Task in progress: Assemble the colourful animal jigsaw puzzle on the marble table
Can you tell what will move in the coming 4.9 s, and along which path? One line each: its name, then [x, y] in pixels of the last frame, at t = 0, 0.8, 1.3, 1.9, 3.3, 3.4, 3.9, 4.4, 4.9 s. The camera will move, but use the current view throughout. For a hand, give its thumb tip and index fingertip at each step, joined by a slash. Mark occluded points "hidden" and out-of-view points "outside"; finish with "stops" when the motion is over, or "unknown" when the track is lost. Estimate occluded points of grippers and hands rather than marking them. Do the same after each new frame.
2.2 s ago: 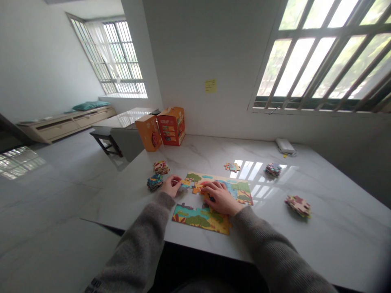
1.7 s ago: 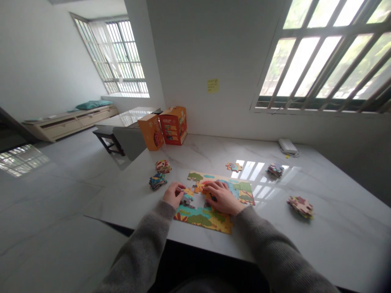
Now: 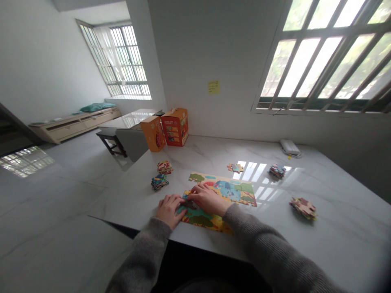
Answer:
grey and turquoise puzzle piece: [235, 167] [235, 167] [234, 167] [222, 177] [197, 202] [197, 202] [198, 201] stops
left hand: [184, 210]/[184, 204] [183, 206]/[185, 199] [181, 204]/[183, 201] [181, 203]/[183, 201] [182, 206]/[186, 203] [183, 207]/[186, 203] [192, 213]/[197, 205] [193, 215]/[199, 208] [200, 213]/[204, 205]
right hand: [194, 200]/[187, 200] [208, 195]/[202, 193] [235, 168]/[242, 166] [223, 171]/[221, 170] [203, 195]/[200, 194] [201, 200]/[200, 196] [201, 207]/[199, 201] [209, 200]/[206, 201] [218, 193]/[212, 192]

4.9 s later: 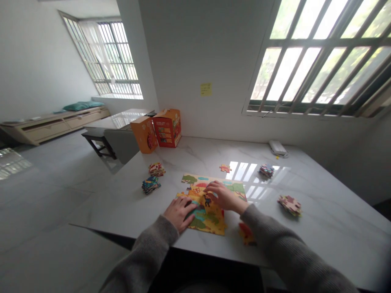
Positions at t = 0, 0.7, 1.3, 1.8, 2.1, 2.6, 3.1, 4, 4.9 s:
red lion head puzzle piece: [225, 168] [227, 169] [230, 202] [230, 210] stops
left hand: [193, 215]/[197, 207] [191, 215]/[196, 206] [191, 214]/[196, 206] [202, 212]/[206, 207] [222, 211]/[224, 209] [221, 212]/[223, 212] [220, 216]/[226, 213] [221, 217]/[229, 212] [222, 218]/[228, 213]
right hand: [211, 194]/[205, 193] [226, 174]/[227, 166] [228, 196]/[225, 194] [228, 204]/[227, 202] [228, 205]/[226, 202] [228, 206]/[226, 204] [229, 213]/[226, 204] [238, 201]/[232, 199] [245, 212]/[240, 209]

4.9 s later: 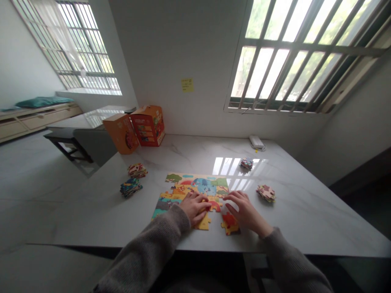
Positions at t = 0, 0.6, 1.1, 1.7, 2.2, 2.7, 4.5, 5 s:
orange and yellow corner puzzle piece: [230, 224] [226, 222] [220, 220] [230, 222] [228, 221] stops
right hand: [226, 204]/[222, 202] [229, 231]/[221, 215] [224, 232]/[216, 214] [235, 232]/[226, 216] [231, 230]/[222, 215] [226, 208]/[221, 203] stops

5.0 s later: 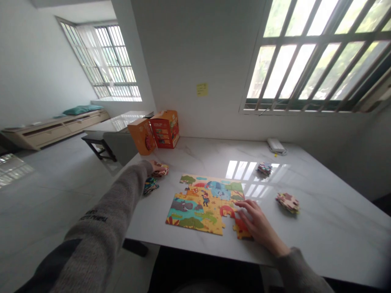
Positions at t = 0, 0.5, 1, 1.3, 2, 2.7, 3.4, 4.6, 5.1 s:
stack of reddish puzzle pieces: [160, 170] [161, 169] [191, 155] [212, 168] [226, 174] [226, 178] [223, 172] [228, 166] [230, 168]
yellow and brown puzzle piece: hidden hidden hidden hidden hidden hidden [208, 161] [207, 178] [207, 179]
red and orange puzzle piece: hidden hidden hidden hidden hidden hidden [203, 162] [201, 180] [201, 180]
left hand: [165, 169]/[157, 168] [167, 170]/[162, 164] [190, 150]/[189, 151] [215, 174]/[207, 157] [222, 183]/[221, 178] [222, 185]/[217, 183] [209, 164]/[202, 164] [205, 174]/[202, 174] [205, 174]/[201, 173]
right hand: [241, 211]/[235, 206] [241, 211]/[235, 206] [225, 190]/[221, 181] unknown

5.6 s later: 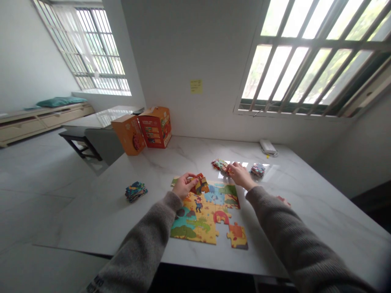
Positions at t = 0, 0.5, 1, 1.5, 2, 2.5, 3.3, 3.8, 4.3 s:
yellow and brown puzzle piece: [202, 184] [205, 188] [218, 193] [218, 195] [222, 200] [215, 191] [210, 193] [230, 206] [229, 207]
red and orange puzzle piece: [195, 186] [198, 191] [197, 190] [201, 192] [202, 195] [203, 189] [203, 195] hidden hidden
left hand: [200, 179]/[196, 178] [206, 186]/[199, 184] [204, 188]/[198, 187] [202, 186]/[201, 183] [206, 190]/[199, 188] [207, 189]/[204, 183] [206, 189]/[205, 187] [207, 191]/[206, 193] [207, 192]/[206, 193]
right hand: [230, 174]/[227, 170] [208, 190]/[208, 185] [222, 190]/[222, 191] [222, 192]/[219, 192] [220, 193]/[216, 190] [213, 188]/[213, 186] [211, 204]/[207, 187] [228, 213]/[226, 203] [230, 215]/[227, 204]

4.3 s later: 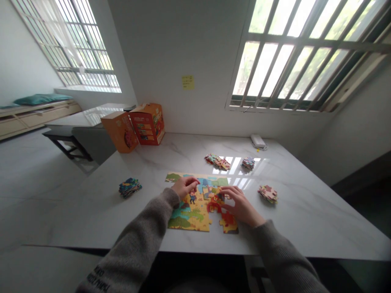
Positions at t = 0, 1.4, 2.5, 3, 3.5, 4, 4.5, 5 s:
yellow and brown puzzle piece: [221, 197] [226, 204] stops
left hand: [200, 184]/[199, 185] [203, 200]/[206, 198] [222, 216]/[228, 211] [223, 216]/[229, 211] [223, 215]/[229, 211] [222, 214]/[226, 210] [217, 218]/[225, 216] [219, 219]/[225, 212]
right hand: [222, 204]/[219, 194] [235, 213]/[228, 207] [233, 231]/[223, 222] [234, 234]/[225, 228] [238, 234]/[232, 231] [240, 235]/[230, 219] [240, 232]/[227, 219] [239, 232]/[228, 221]

